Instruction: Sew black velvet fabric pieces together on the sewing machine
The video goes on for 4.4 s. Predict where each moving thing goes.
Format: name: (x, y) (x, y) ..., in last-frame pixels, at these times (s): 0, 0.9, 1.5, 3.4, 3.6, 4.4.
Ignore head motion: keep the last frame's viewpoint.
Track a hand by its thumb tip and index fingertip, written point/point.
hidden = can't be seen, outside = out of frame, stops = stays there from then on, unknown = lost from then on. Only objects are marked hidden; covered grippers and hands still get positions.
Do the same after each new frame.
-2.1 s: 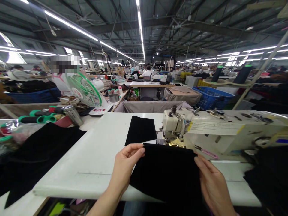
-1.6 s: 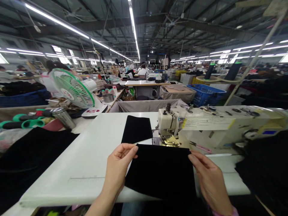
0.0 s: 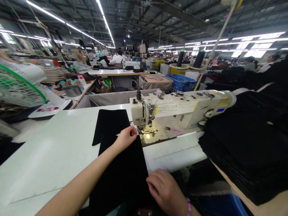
black velvet fabric piece: (122, 171) (123, 155) (121, 133) (113, 122) stops
black velvet fabric piece: hidden hidden hidden (153, 170) (132, 143) (123, 180)
left hand: (136, 135)/(135, 135) (142, 175)/(149, 172) (139, 150)/(144, 146) (132, 145)/(131, 143) (98, 97)/(99, 107) unknown
right hand: (152, 181)/(146, 184) (151, 173)/(144, 172) (145, 146)/(142, 146) (174, 185)/(162, 153) (165, 117)/(166, 125) (155, 173)/(155, 180)

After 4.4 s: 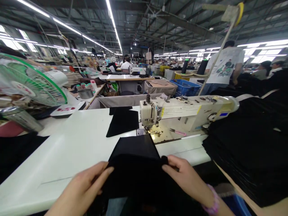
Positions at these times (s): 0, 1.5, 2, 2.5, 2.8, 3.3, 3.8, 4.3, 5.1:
black velvet fabric piece: (135, 169) (135, 158) (141, 159) (143, 159) (128, 161) (135, 164) (134, 156) (135, 141) (130, 123)
right hand: (163, 165)/(162, 171) (165, 141)/(166, 138) (163, 139)/(164, 138) (163, 140)/(166, 139) (156, 174)/(156, 169) (160, 176)/(154, 177) (159, 170)/(152, 171) (157, 162)/(150, 162) (149, 137)/(148, 139)

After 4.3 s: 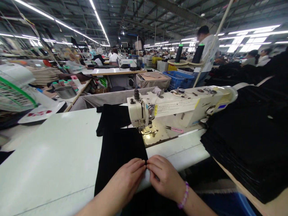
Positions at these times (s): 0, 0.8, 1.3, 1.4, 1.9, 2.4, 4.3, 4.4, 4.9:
black velvet fabric piece: (122, 155) (116, 128) (114, 128) (113, 127) (104, 128) (104, 127) (108, 125) stops
black velvet fabric piece: hidden hidden (246, 132) (246, 132) (240, 139) (212, 176) (121, 195) (121, 187) (114, 170)
left hand: (142, 177)/(151, 173) (137, 140)/(140, 140) (134, 140)/(132, 130) (130, 139)/(129, 129) (140, 163)/(147, 153) (129, 130)/(132, 127) (92, 204)/(91, 199) (97, 176)/(98, 176) (97, 152)/(93, 159)
right hand: (152, 171)/(144, 172) (142, 140)/(141, 142) (221, 132)/(219, 132) unknown

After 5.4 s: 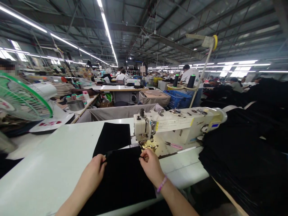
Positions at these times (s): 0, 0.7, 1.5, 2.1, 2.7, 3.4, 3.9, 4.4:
black velvet fabric piece: (122, 179) (131, 189) (133, 193) (134, 193) (116, 198) (125, 186) (125, 182) (126, 161)
left hand: (105, 163)/(104, 164) (104, 170)/(107, 166) (106, 170)/(104, 169) (104, 175)/(94, 170) (128, 153)/(123, 152) (138, 148)/(138, 147) (139, 151)/(139, 148) (145, 179)/(148, 176)
right hand: (142, 159)/(140, 158) (160, 163)/(160, 159) (162, 164)/(164, 159) (161, 159)/(161, 160) (152, 205)/(151, 203) (157, 194)/(152, 197) (158, 196)/(150, 196) (152, 178)/(145, 177)

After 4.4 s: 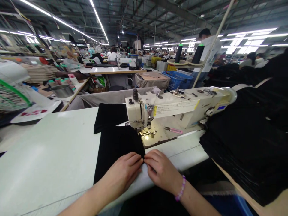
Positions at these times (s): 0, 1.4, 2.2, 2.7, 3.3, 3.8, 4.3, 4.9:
black velvet fabric piece: (119, 151) (105, 130) (110, 126) stops
black velvet fabric piece: hidden (237, 131) outside (116, 200) hidden (125, 182) (127, 168) (130, 183)
left hand: (142, 167)/(146, 163) (125, 146)/(128, 137) outside/(163, 197) (123, 148)/(115, 147) unknown
right hand: (149, 165)/(142, 165) (224, 142)/(229, 144) outside (152, 165)/(146, 155) unknown

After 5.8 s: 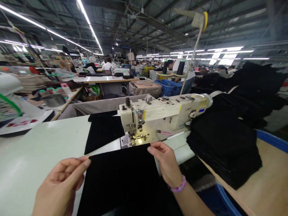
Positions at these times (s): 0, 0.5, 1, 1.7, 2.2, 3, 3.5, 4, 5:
black velvet fabric piece: (122, 182) (103, 189) (113, 181) (114, 169) (112, 150) (106, 131) (98, 134) (94, 137) (94, 137)
black velvet fabric piece: hidden hidden hidden hidden hidden hidden (219, 132) (224, 131) (154, 182)
left hand: (92, 164)/(79, 165) (102, 144)/(98, 146) (127, 141)/(125, 141) (128, 141)/(128, 137) (133, 169)/(140, 166) (128, 142)/(131, 140) (118, 145)/(118, 135) (137, 176)/(145, 164) (114, 170)/(122, 160)
right hand: (147, 149)/(150, 147) (142, 182)/(142, 177) (146, 186)/(140, 189) (146, 181)/(138, 183) (141, 164)/(135, 165) (141, 145)/(136, 142) (207, 144)/(210, 145) (223, 139)/(221, 141) (168, 153)/(167, 155)

